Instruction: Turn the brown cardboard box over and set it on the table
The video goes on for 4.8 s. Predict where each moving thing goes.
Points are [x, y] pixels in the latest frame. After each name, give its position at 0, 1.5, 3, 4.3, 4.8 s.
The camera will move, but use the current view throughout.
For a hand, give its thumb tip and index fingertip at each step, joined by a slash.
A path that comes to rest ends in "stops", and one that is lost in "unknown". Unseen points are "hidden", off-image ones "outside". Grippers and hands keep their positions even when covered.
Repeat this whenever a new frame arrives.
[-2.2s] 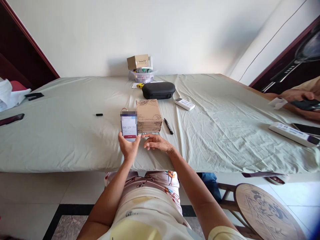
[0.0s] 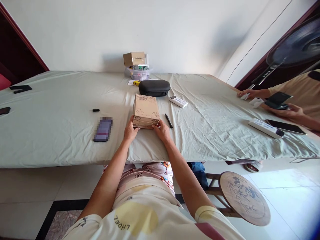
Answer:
left hand: [138, 128]/[134, 116] [136, 122]/[135, 116] [136, 122]/[137, 119] [141, 124]/[131, 114] [138, 122]/[134, 114]
right hand: [152, 124]/[154, 124] [148, 127]/[147, 131] [158, 120]/[156, 119] [161, 119]/[160, 116] [151, 126]/[151, 128]

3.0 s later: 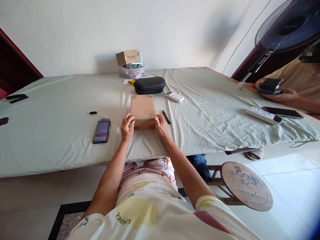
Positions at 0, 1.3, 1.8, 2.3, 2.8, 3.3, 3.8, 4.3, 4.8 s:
left hand: [133, 120]/[134, 117] [139, 123]/[128, 113] [135, 121]/[131, 113] [135, 122]/[138, 117] [135, 121]/[136, 115] [133, 121]/[131, 115] [133, 121]/[133, 115] [133, 121]/[135, 116] [130, 120]/[132, 115]
right hand: [155, 116]/[154, 116] [158, 115]/[157, 113] [149, 123]/[149, 125] [156, 116]/[162, 106] [154, 117]/[155, 109] [155, 116]/[155, 117] [149, 119]/[153, 111] [142, 124]/[140, 115] [153, 119]/[151, 112]

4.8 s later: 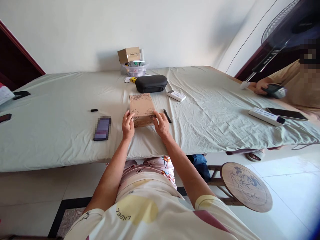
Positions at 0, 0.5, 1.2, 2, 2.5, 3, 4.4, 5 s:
left hand: [131, 118]/[133, 114] [144, 123]/[138, 114] [130, 119]/[133, 115] [133, 119]/[125, 110] [134, 119]/[127, 112] [129, 119]/[125, 113] [139, 119]/[138, 113] [137, 119]/[134, 112]
right hand: [154, 118]/[152, 111] [144, 126]/[138, 119] [160, 114]/[160, 110] [157, 121]/[158, 121] [158, 116]/[159, 115] [162, 115]/[163, 109] [153, 117]/[150, 110] [160, 115]/[158, 114]

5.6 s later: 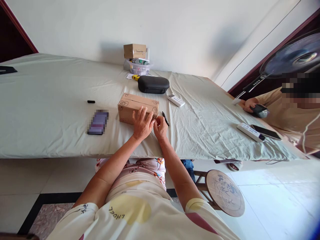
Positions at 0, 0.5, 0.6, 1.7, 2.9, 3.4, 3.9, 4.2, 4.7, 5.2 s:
brown cardboard box with doodled corners: [138, 109] [138, 107] [138, 106] [137, 106] [145, 106] [143, 108] [144, 107] [143, 107] [144, 107] [147, 107]
left hand: [154, 120]/[153, 112] [151, 118]/[147, 111] [151, 118]/[147, 111] [126, 112]/[127, 109] [137, 117]/[127, 106] [131, 114]/[127, 105] [127, 112]/[129, 107] [125, 111]/[129, 108] [121, 111]/[130, 109] [136, 117]/[132, 109]
right hand: [155, 120]/[155, 120] [149, 120]/[147, 112] [147, 120]/[145, 111] [141, 123]/[145, 124] [138, 122]/[137, 120] [157, 114]/[160, 109] [163, 114]/[161, 108] [163, 114]/[159, 109] [163, 113]/[160, 112] [163, 114]/[163, 110]

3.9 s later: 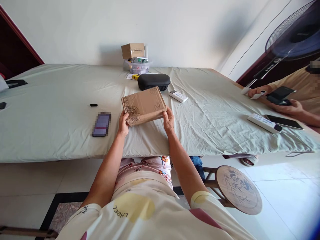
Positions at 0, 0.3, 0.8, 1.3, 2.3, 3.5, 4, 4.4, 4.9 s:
brown cardboard box with doodled corners: [144, 106] [143, 106] [144, 106] [147, 106] [145, 109] [139, 106] [130, 105] [135, 104] [141, 108]
left hand: [127, 113]/[130, 108] [125, 112]/[130, 109] [122, 112]/[131, 110] [137, 117]/[133, 109] [129, 113]/[128, 111] [147, 115]/[147, 105] [126, 111]/[115, 103] [125, 113]/[117, 108] [121, 112]/[120, 106]
right hand: [164, 111]/[161, 105] [164, 111]/[160, 107] [164, 110]/[161, 110] [163, 111]/[164, 107] [163, 111]/[162, 109] [153, 115]/[155, 114] [151, 119]/[151, 118] [149, 120]/[150, 120] [159, 112]/[159, 110]

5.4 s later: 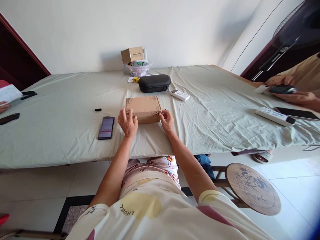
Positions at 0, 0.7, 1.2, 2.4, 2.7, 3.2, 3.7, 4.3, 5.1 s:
black marker pen: [168, 113] [168, 113] [168, 113] [171, 111] [175, 110] [176, 110] [170, 106] [166, 106] [169, 113]
left hand: [135, 117]/[131, 110] [160, 122]/[165, 115] [133, 115]/[128, 109] stops
right hand: [159, 113]/[160, 113] [159, 114]/[160, 115] [160, 113]/[161, 116] [165, 115]/[168, 110] [173, 110]/[172, 108] [175, 110]/[169, 107] [168, 105]/[164, 105] [164, 103]/[162, 105] [166, 114]/[167, 110]

